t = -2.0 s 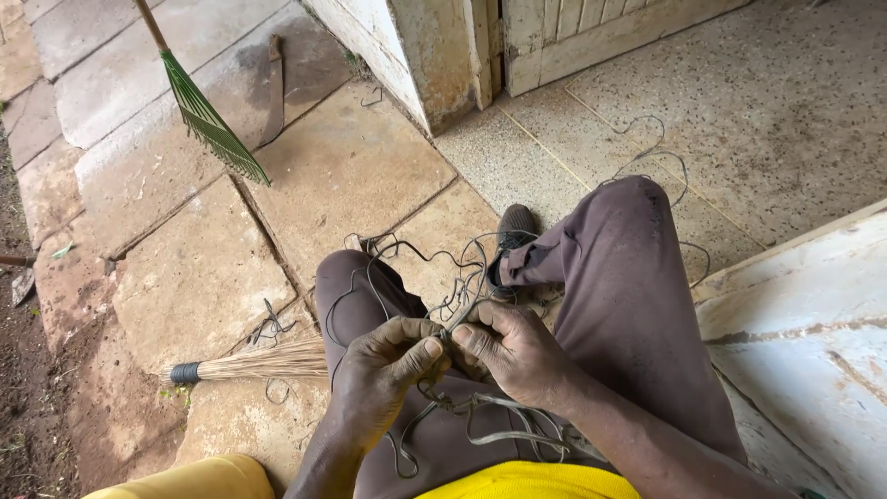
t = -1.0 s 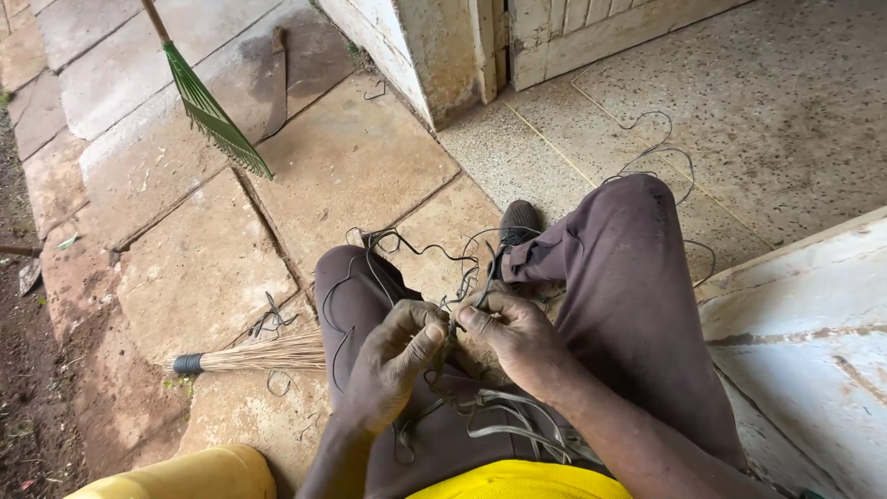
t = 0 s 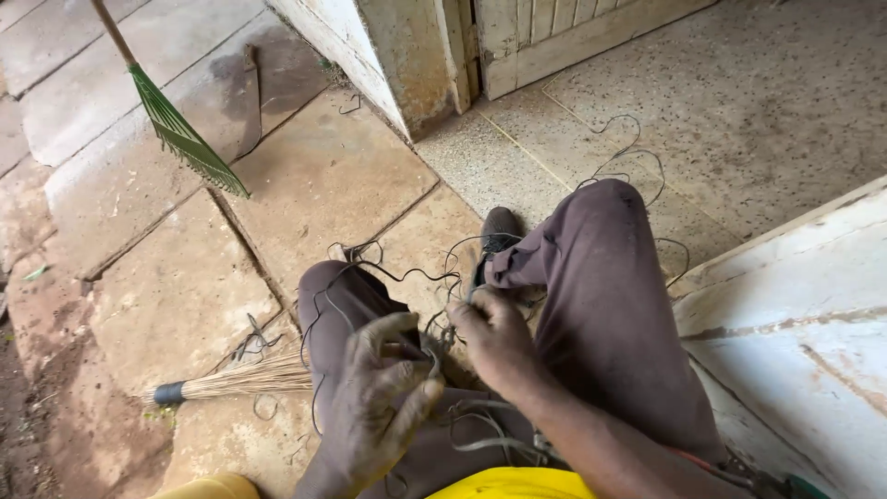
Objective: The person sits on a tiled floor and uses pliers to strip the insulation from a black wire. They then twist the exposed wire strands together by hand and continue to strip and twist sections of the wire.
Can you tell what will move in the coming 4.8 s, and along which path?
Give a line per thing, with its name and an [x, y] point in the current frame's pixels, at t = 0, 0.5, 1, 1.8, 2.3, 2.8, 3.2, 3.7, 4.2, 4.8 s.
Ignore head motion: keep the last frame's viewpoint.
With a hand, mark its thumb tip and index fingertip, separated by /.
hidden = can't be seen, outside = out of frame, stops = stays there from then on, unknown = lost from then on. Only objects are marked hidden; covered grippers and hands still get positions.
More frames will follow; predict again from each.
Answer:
tangled bundle of black and grey wire: [443, 330] [449, 320] [439, 322] [429, 325] [446, 327] [444, 321] [449, 331] [457, 330] [462, 324] [439, 330]
left hand: [442, 386]/[442, 379] [398, 332]/[415, 316] [432, 350]/[428, 308] [423, 344]/[422, 305] [437, 346]/[441, 313] [420, 373]/[437, 340] [425, 360]/[431, 326] [441, 355]/[449, 337] [456, 359]/[460, 351] [440, 343]/[449, 338]
right hand: [456, 305]/[457, 323] [467, 299]/[456, 312] [455, 314]/[448, 311] [460, 311]/[490, 319] [464, 304]/[457, 286] [458, 320]/[475, 287] [477, 297]/[483, 288] [495, 285]/[494, 279] [490, 282]/[498, 279] [456, 343]/[450, 331]

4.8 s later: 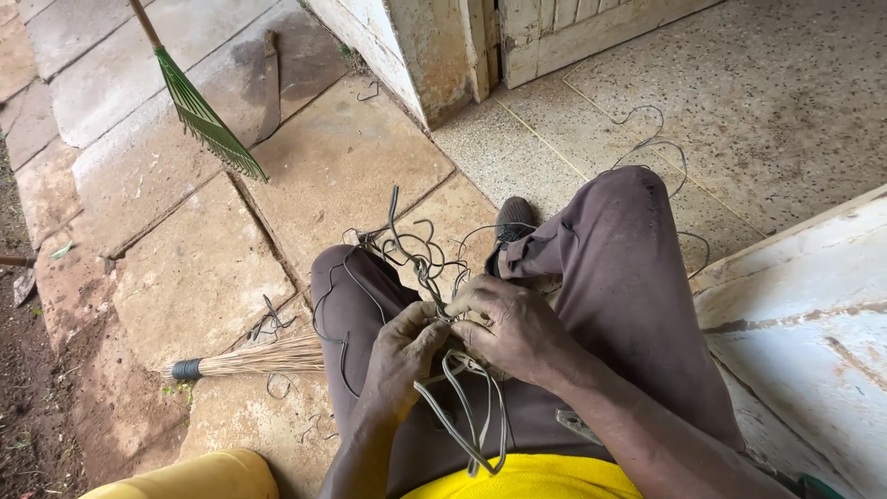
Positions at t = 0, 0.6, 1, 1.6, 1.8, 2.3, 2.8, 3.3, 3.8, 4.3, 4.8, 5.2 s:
tangled bundle of black and grey wire: [443, 312] [463, 296] [465, 292] [471, 294] [473, 288] [468, 290] [464, 298] [451, 290] [461, 303] [463, 312] [464, 305] [455, 303]
left hand: [445, 325]/[454, 320] [442, 312]/[455, 290] [439, 296]/[445, 287] [470, 292]/[463, 292] [471, 303]/[463, 299] [427, 291]/[420, 271] [450, 317]/[457, 336] [442, 308]/[449, 329] [442, 324]/[425, 323] [474, 373]/[460, 351] [457, 334]/[459, 334] [444, 326]/[439, 316]
right hand: [460, 325]/[455, 313] [466, 311]/[474, 305] [486, 313]/[487, 303] [480, 296]/[473, 292] [486, 300]/[482, 287] [499, 266]/[483, 278] [483, 276]/[480, 284] [456, 307]/[460, 301] [468, 316]/[481, 307] [468, 311]/[478, 306] [471, 308]/[476, 308] [465, 327]/[474, 322]

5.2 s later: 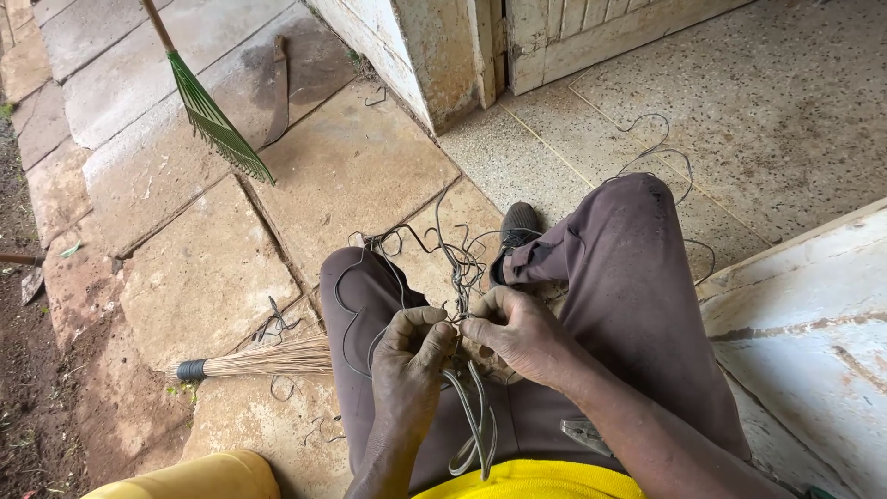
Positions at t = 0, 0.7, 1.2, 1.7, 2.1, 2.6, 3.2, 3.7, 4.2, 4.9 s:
tangled bundle of black and grey wire: [459, 308] [460, 305] [452, 305] [465, 300] [470, 303] [466, 298] [454, 311] [478, 346] [469, 366] [496, 355]
red-handled pliers: [596, 441] [596, 441] [596, 441] [596, 441] [596, 441] [596, 441] [596, 441] [596, 441] [596, 441] [605, 336]
left hand: [447, 330]/[442, 320] [450, 334]/[457, 334] [449, 331]/[450, 352] [470, 340]/[464, 341] [465, 332]/[460, 327] [466, 338]/[459, 333] [452, 341]/[458, 333] [460, 357]/[445, 351] [448, 367]/[443, 359] [472, 313]/[460, 325]
right hand: [468, 332]/[478, 326] [472, 310]/[468, 330] [464, 318]/[468, 323] [484, 309]/[474, 310] [484, 309]/[477, 320] [477, 309]/[472, 318] [469, 332]/[484, 341] [470, 324]/[472, 333] [638, 473]/[648, 426] [618, 384]/[576, 375]

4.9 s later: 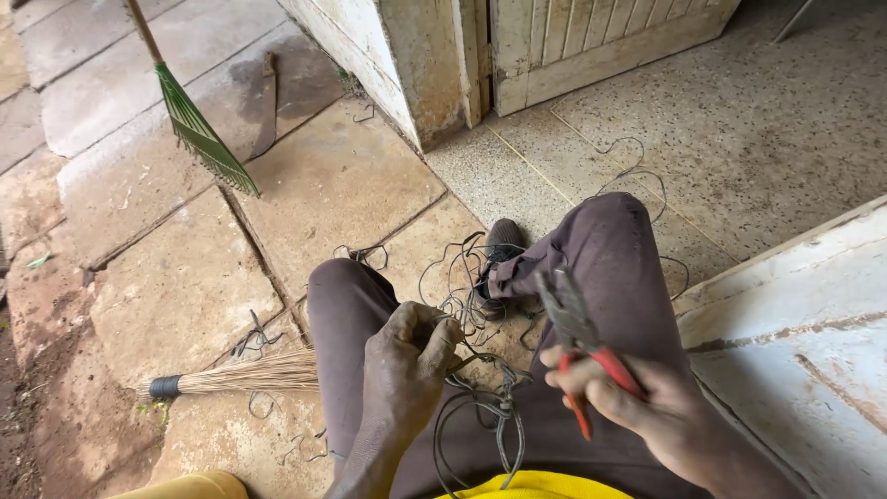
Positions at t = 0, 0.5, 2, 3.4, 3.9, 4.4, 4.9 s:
tangled bundle of black and grey wire: [482, 367] [474, 377] [463, 390] [464, 389] [499, 386] [502, 378] [475, 358]
red-handled pliers: [585, 347] [491, 339] [488, 353] [496, 359] [501, 317] [482, 309] [482, 313]
left hand: [459, 326]/[448, 337] [454, 334]/[446, 343] [449, 333]/[438, 336] [455, 352]/[462, 364] [479, 322]/[486, 318] [462, 313]/[457, 322] [437, 310]/[434, 341]
right hand: [597, 394]/[558, 386] [501, 388]/[495, 313] [510, 382]/[507, 394] [502, 381]/[502, 353] [521, 336]/[521, 295] [503, 354]/[510, 307] [500, 363]/[503, 332]

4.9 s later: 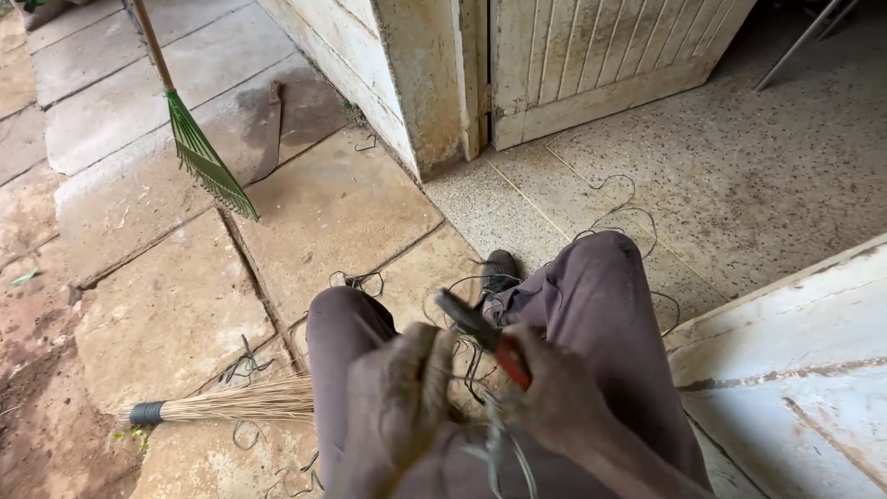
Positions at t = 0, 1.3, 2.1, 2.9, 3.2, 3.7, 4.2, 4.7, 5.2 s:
tangled bundle of black and grey wire: [485, 388] [463, 371] [445, 350] [447, 342] [449, 336] [458, 337] [456, 328] [459, 333] [452, 338]
red-handled pliers: [496, 344] [565, 476] stops
left hand: [447, 338]/[443, 370] [435, 349]/[431, 353] [446, 386]/[442, 392] [442, 378]/[437, 395] [423, 357]/[434, 342] [433, 351]/[434, 343] [405, 357]/[412, 359] [417, 358]/[381, 321] [421, 367]/[444, 366]
right hand: [504, 392]/[507, 360] [623, 462]/[627, 431] [451, 378]/[459, 383] [452, 374]/[447, 370] [454, 382]/[453, 379] [460, 371]/[458, 374] [458, 378]/[460, 379] [472, 357]/[478, 347] [479, 361]/[483, 304]

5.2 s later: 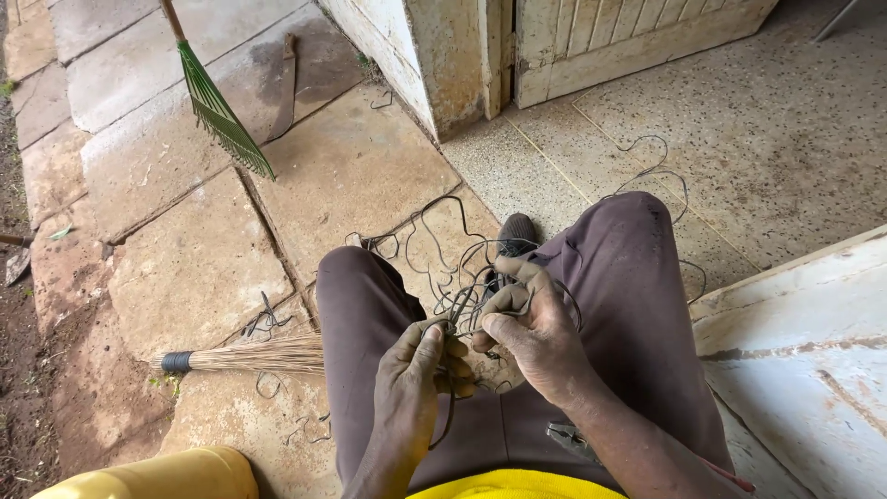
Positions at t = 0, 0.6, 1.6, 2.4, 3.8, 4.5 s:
tangled bundle of black and grey wire: [464, 302] [465, 295] [469, 297] [476, 289] [478, 309] [496, 313]
left hand: [433, 331]/[456, 330] [411, 327]/[424, 330] [414, 334]/[430, 329] [449, 331]/[446, 327] [495, 369]/[484, 337] [498, 357]/[491, 324]
right hand: [492, 326]/[499, 268] [477, 349]/[464, 351] [459, 362]/[449, 369] [467, 343]/[478, 338] [495, 316]/[494, 311] [508, 303]/[509, 302]

